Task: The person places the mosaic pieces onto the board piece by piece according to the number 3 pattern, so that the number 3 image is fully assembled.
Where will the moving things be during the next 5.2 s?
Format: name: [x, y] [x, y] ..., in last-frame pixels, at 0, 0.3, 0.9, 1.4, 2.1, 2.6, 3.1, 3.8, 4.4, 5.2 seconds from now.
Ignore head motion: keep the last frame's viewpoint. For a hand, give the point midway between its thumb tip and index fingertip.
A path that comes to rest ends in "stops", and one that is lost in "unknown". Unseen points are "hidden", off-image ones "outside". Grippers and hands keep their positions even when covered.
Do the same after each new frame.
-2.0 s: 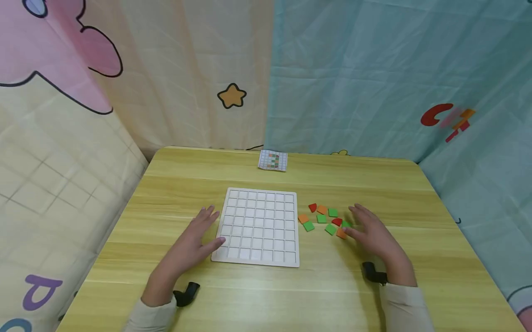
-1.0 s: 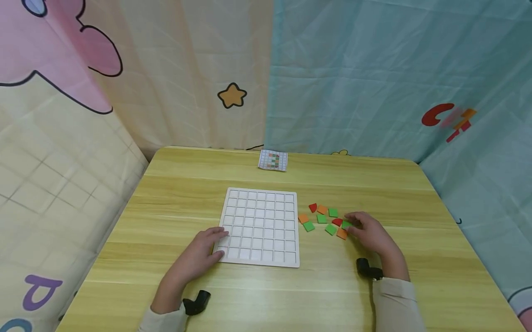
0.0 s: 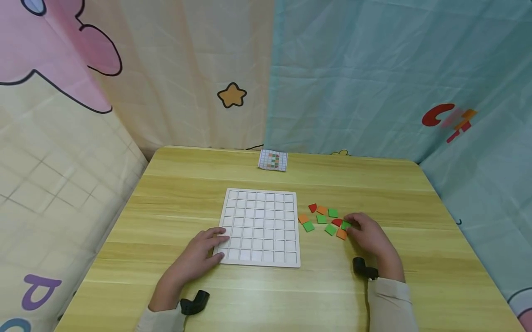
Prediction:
orange square tile: [342, 234] [342, 234] [342, 234] [341, 233] [339, 228] [326, 222] [306, 210] [277, 200] [254, 200] [250, 203]
right hand: [346, 225] [345, 227] [342, 232] [339, 236] [337, 230] [323, 224] [302, 212] [273, 202] [249, 202] [247, 204]

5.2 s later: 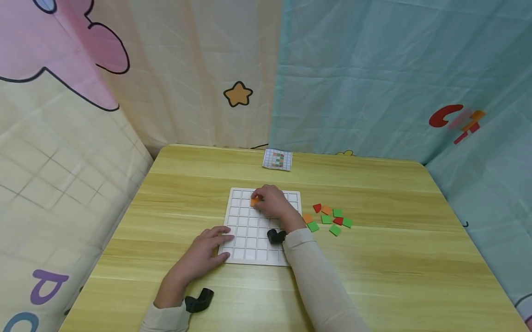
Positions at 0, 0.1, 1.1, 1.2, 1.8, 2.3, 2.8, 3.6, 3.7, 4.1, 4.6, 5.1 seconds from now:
right hand: [251, 203] [252, 203] [265, 201] [270, 201] [311, 203] [338, 208] [345, 219] stops

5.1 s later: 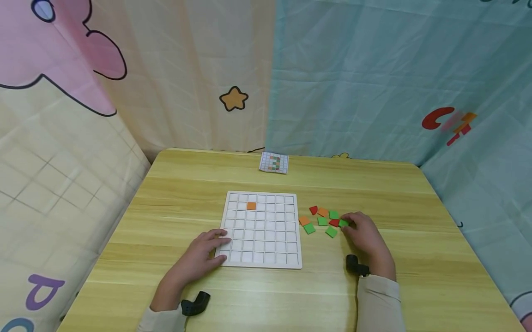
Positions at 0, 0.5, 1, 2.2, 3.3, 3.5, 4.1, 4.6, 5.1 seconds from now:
green square tile: [343, 223] [341, 221] [338, 220] [324, 216] [274, 202] [268, 204] [264, 205] stops
right hand: [342, 224] [341, 221] [338, 221] [321, 216] [269, 204] [265, 206] [261, 208] stops

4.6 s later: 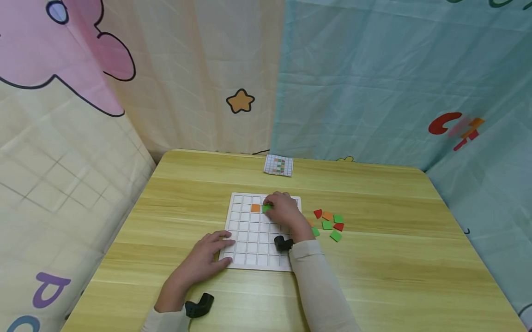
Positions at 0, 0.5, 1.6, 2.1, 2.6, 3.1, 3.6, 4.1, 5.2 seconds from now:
red quarter-circle tile: [318, 213] [318, 213] [318, 213] [318, 213] [318, 212] [316, 210] [300, 204] [284, 207] [274, 209]
right hand: [263, 209] [262, 209] [304, 208] [317, 215] [316, 216] [314, 213] [297, 207] [281, 210] [271, 212]

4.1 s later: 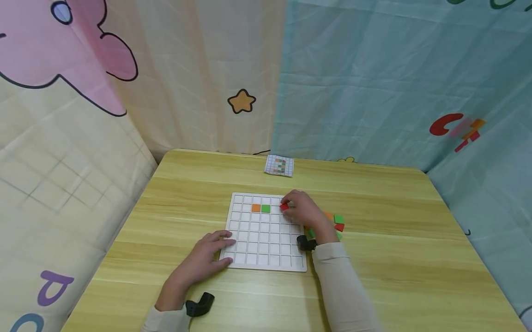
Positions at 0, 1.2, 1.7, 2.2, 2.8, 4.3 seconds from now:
right hand: [281, 210] [272, 212] [274, 211] [273, 211] [287, 210] [334, 225]

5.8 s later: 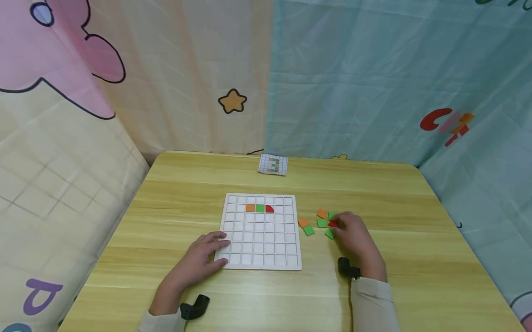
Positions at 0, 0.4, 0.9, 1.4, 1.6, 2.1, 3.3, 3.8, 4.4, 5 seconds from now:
green square tile: [330, 234] [330, 234] [330, 233] [329, 231] [329, 231] [329, 233] [327, 230] [313, 223] [292, 215] [277, 214]
right hand: [332, 226] [329, 231] [329, 235] [330, 234] [330, 234] [330, 236] [327, 232] [312, 224] [291, 217] [275, 216]

